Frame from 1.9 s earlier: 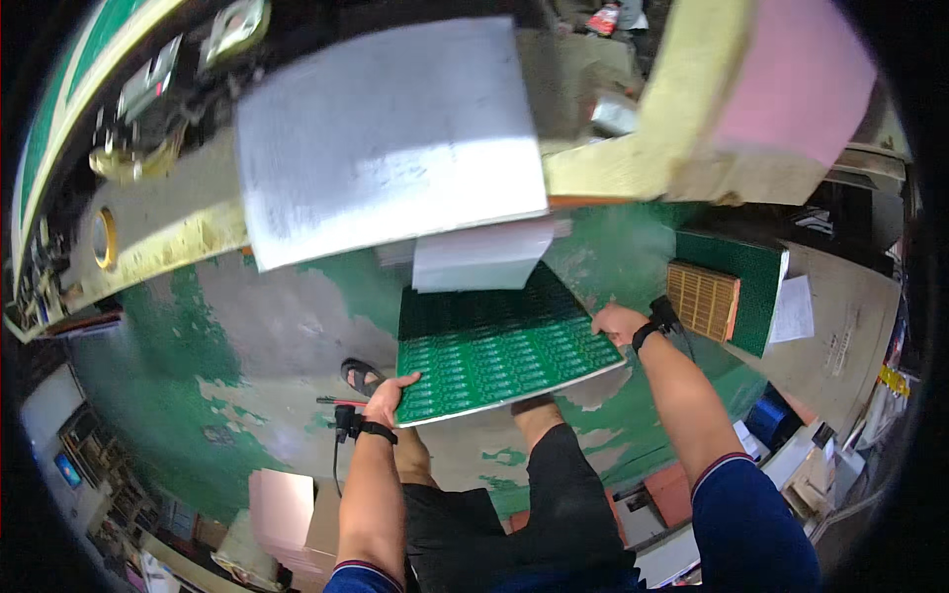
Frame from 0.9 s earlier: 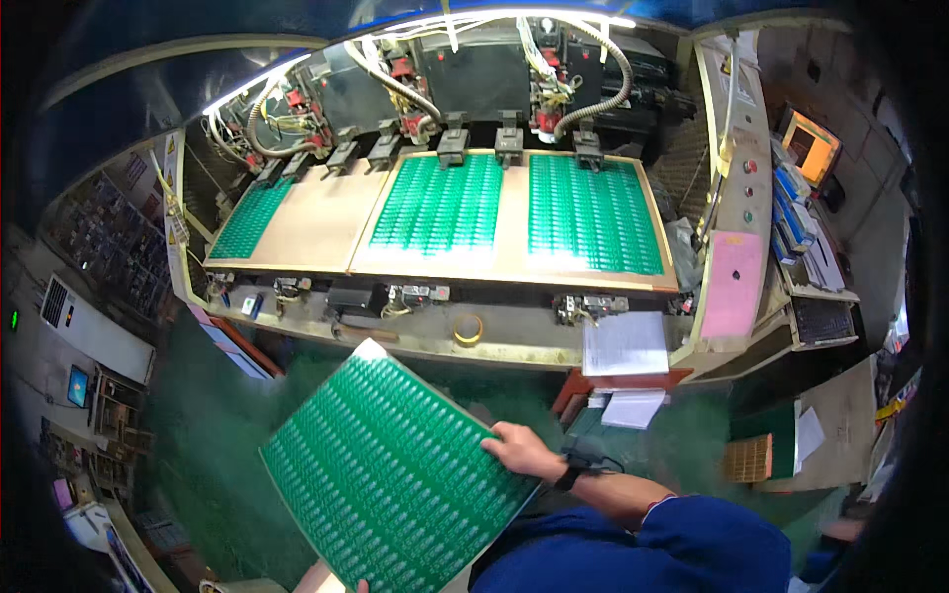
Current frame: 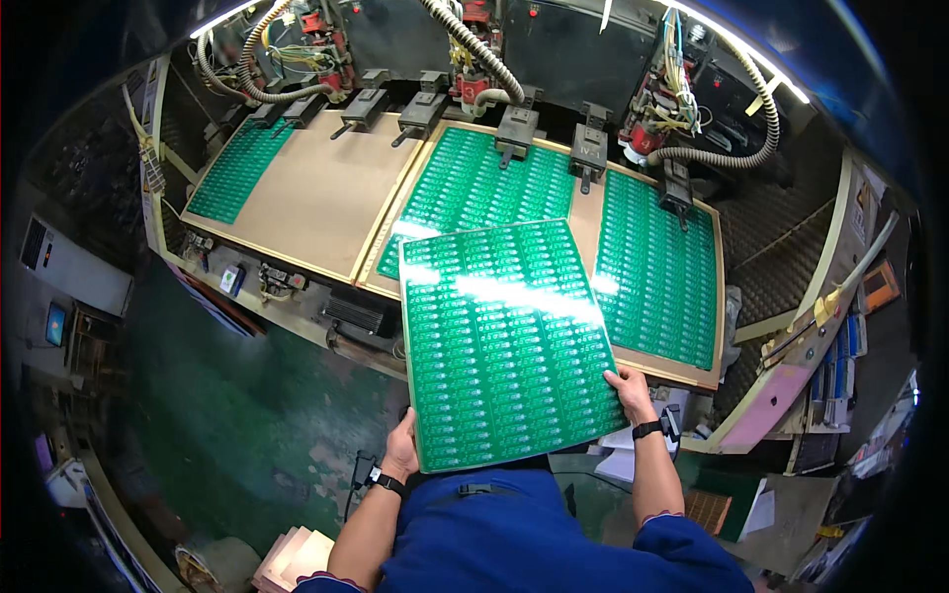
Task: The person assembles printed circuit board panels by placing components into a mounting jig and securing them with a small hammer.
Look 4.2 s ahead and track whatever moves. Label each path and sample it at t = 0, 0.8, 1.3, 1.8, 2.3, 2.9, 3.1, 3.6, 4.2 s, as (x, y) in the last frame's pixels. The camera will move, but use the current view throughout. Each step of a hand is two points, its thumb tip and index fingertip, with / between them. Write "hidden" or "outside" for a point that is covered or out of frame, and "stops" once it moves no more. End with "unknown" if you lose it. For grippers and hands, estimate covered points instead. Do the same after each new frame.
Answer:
stack of green circuit board panels: (504, 341) (502, 334) (466, 333) (464, 318) (423, 312) (418, 309) (355, 280) (331, 286) (314, 270)
green circuit board panel: hidden hidden (622, 336) (655, 314) stops
green circuit board panel: hidden hidden hidden hidden hidden hidden (483, 310) (542, 286) (542, 286)
left hand: (419, 412)/(438, 407) (398, 404)/(412, 410) (364, 373)/(377, 379) (343, 344)/(360, 355) (316, 343)/(333, 348) (319, 336)/(327, 336) (287, 312)/(296, 312) (235, 314)/(243, 314) (235, 280)/(252, 286)
right hand: (607, 375)/(605, 375) (605, 359)/(601, 372) (707, 373)/(703, 387) (537, 390)/(536, 389) (502, 382)/(506, 384) (548, 366)/(541, 383) (593, 363)/(582, 374) (605, 342)/(612, 349) (383, 343)/(390, 340)

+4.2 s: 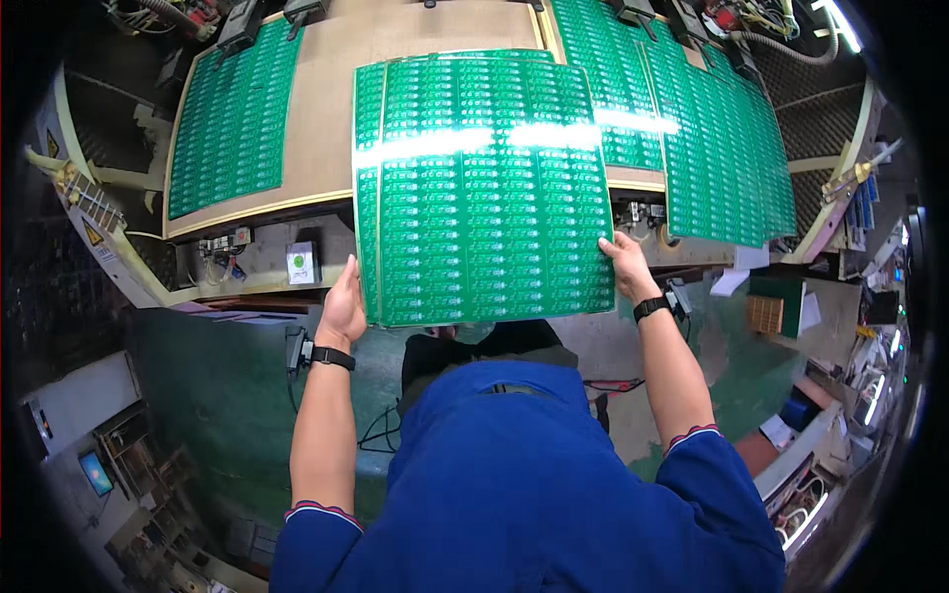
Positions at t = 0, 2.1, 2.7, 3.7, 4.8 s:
stack of green circuit board panels: (482, 185) (415, 124) (324, 162) (268, 134) (248, 129)
left hand: (353, 257)/(383, 251) (168, 234)/(184, 208) (258, 307)/(282, 300) (198, 208)/(204, 196) (184, 206)/(181, 185)
right hand: (599, 240)/(595, 235) (642, 119)/(688, 104) (484, 148)/(488, 151) (357, 122)/(368, 129) (339, 101)/(350, 111)

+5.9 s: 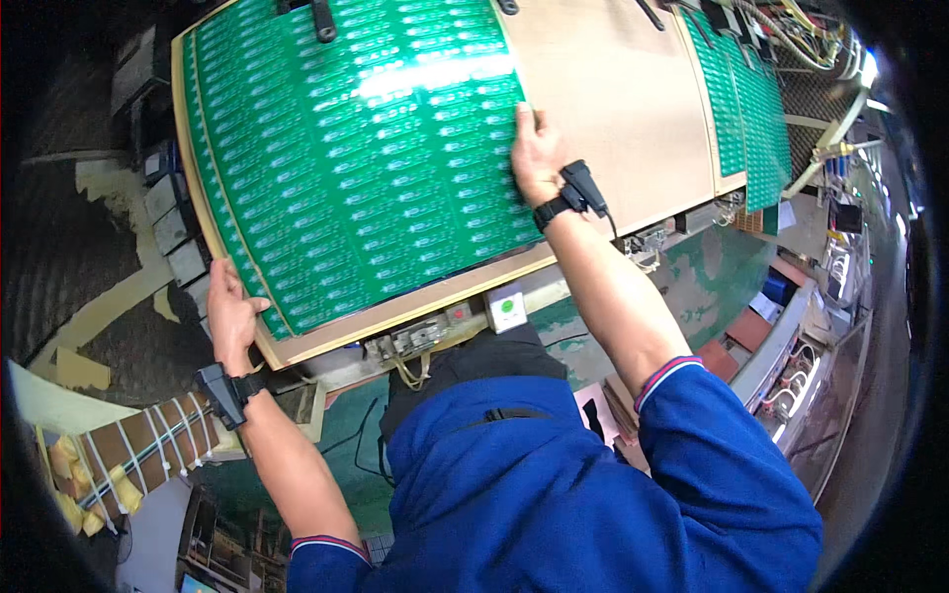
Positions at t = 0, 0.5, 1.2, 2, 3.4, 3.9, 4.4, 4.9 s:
stack of green circuit board panels: (363, 148) (356, 155) (355, 146) (346, 142) (344, 118) (334, 113) (351, 134) (344, 131)
left hand: (264, 305)/(240, 262) (254, 312)/(236, 290) (282, 303)/(257, 283) (275, 311)/(249, 288) (266, 74)/(205, 51) (257, 81)/(203, 52) (260, 96)/(219, 67) (345, 237)/(318, 200)
right hand: (521, 105)/(522, 118) (503, 96)/(516, 104) (545, 184)/(534, 156) (545, 232)/(545, 206) (449, 211)/(471, 215) (446, 212)/(466, 213) (443, 216)/(458, 216) (623, 324)/(622, 333)

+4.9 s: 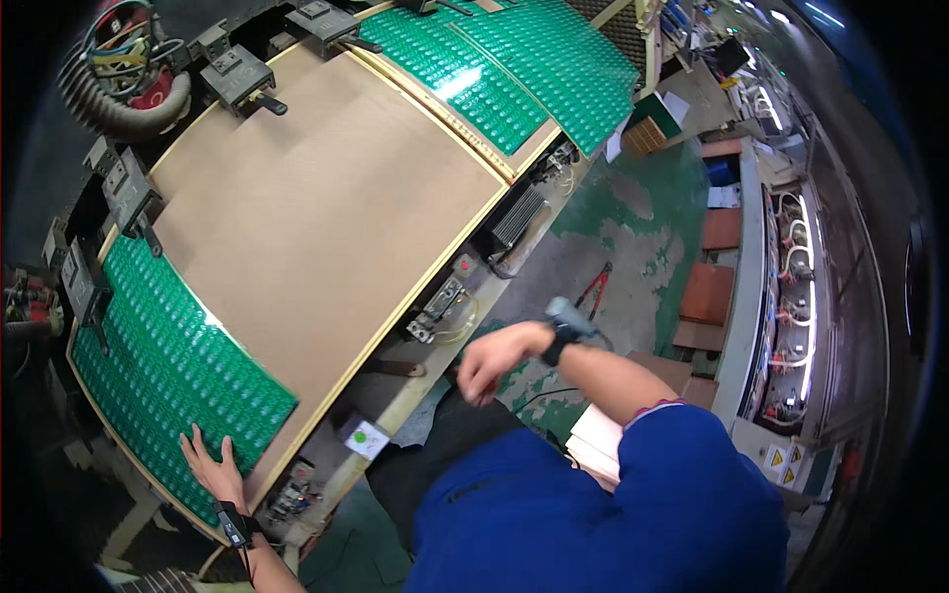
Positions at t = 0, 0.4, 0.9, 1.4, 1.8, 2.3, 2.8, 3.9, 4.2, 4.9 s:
stack of green circuit board panels: (178, 371) (179, 373) (162, 405) (159, 395) (151, 382) (140, 389) (137, 387) (139, 377) (148, 385) (170, 390)
small claw hammer with wooden handle: hidden (522, 244) (557, 320) (175, 397) (84, 371) (71, 361) (71, 362) (69, 363) (155, 408) (554, 329)
left hand: (222, 442)/(191, 425) (267, 427)/(215, 418) (276, 453)/(230, 426) (162, 416)/(135, 417) (106, 364)/(91, 369) (100, 355)/(84, 356) (100, 355)/(83, 355) (100, 359)/(83, 357) (159, 377)/(138, 363) (269, 411)/(223, 395)
right hand: (470, 399)/(482, 403) (539, 252)/(535, 244) (570, 326)/(568, 318) (182, 415)/(203, 412) (85, 375)/(85, 369) (77, 366)/(76, 356) (79, 369)/(75, 353) (78, 372)/(76, 362) (159, 418)/(158, 399) (570, 339)/(550, 324)

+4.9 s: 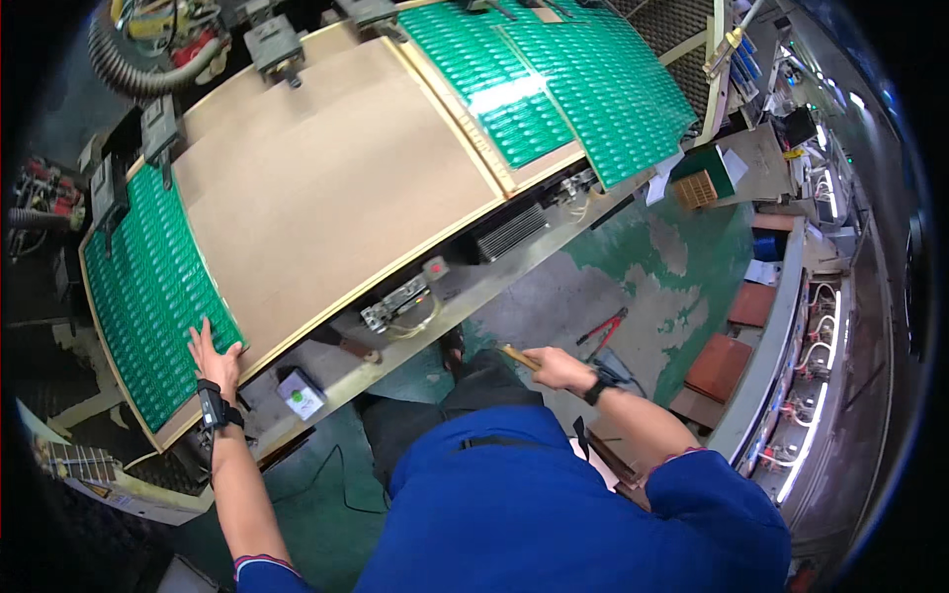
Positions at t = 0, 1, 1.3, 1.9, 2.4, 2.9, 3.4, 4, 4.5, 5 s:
green circuit board panel: (590, 96) (590, 96) (596, 110) (609, 115) (596, 115) (634, 123) (650, 130) (718, 122) (580, 173) (583, 159)
green circuit board panel: hidden hidden hidden hidden (545, 124) (547, 144) (558, 150) (559, 174) hidden hidden
small claw hammer with wooden handle: (523, 360) (528, 270) stops
left hand: (236, 346)/(202, 318) (455, 304)/(454, 314) (586, 227)/(577, 227) (579, 209)/(581, 209) (579, 212)/(580, 214) (520, 237)/(524, 233) (555, 239)/(543, 227) (552, 268)/(550, 244) (549, 280)/(543, 273) (562, 271)/(547, 261)
right hand: (536, 375)/(522, 354) (644, 206)/(642, 210) (671, 164)/(664, 169) (673, 171)/(673, 175) (678, 150)/(673, 150) (651, 187)/(642, 195) (691, 152)/(681, 149) (822, 107)/(818, 96) (654, 145)/(663, 156) (662, 139)/(657, 139)

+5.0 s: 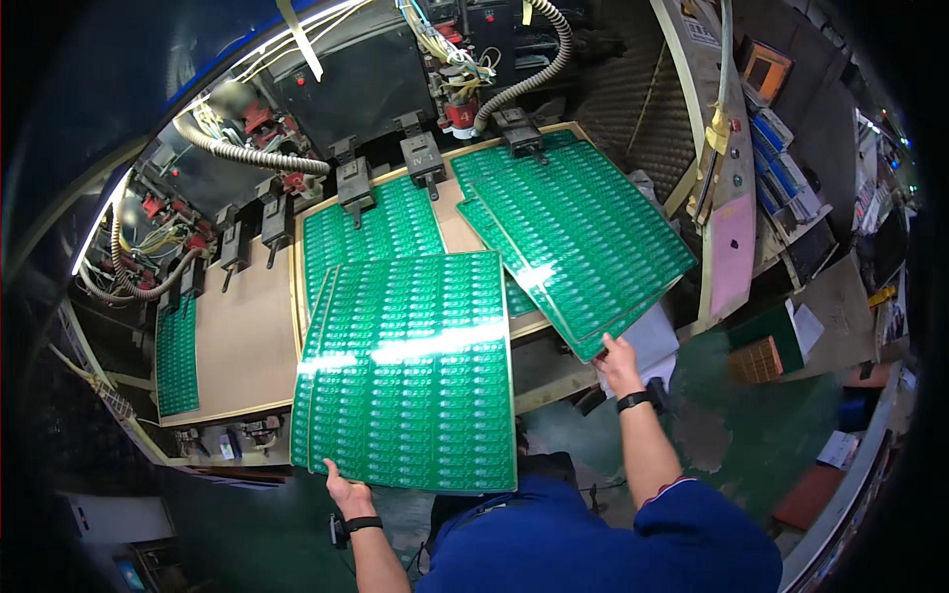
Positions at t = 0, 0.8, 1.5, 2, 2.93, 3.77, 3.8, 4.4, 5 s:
green circuit board panel: (412, 371) (398, 325) (388, 280) (384, 284) (384, 282) (375, 283) (375, 283) (379, 278) (374, 269)
left hand: (324, 458)/(334, 448) (326, 409)/(333, 405) (330, 361)/(322, 351) (329, 367)/(319, 349) (324, 368)/(312, 352) (330, 370)/(319, 353) (329, 370)/(318, 353) (324, 377)/(315, 360) (350, 310)/(334, 283)
right hand: (605, 334)/(600, 333) (495, 330)/(495, 326) (488, 251)/(491, 261) (486, 255)/(493, 266) (476, 250)/(487, 258) (497, 327)/(494, 310) (497, 328)/(494, 310) (492, 332)/(489, 313) (446, 327)/(460, 317)

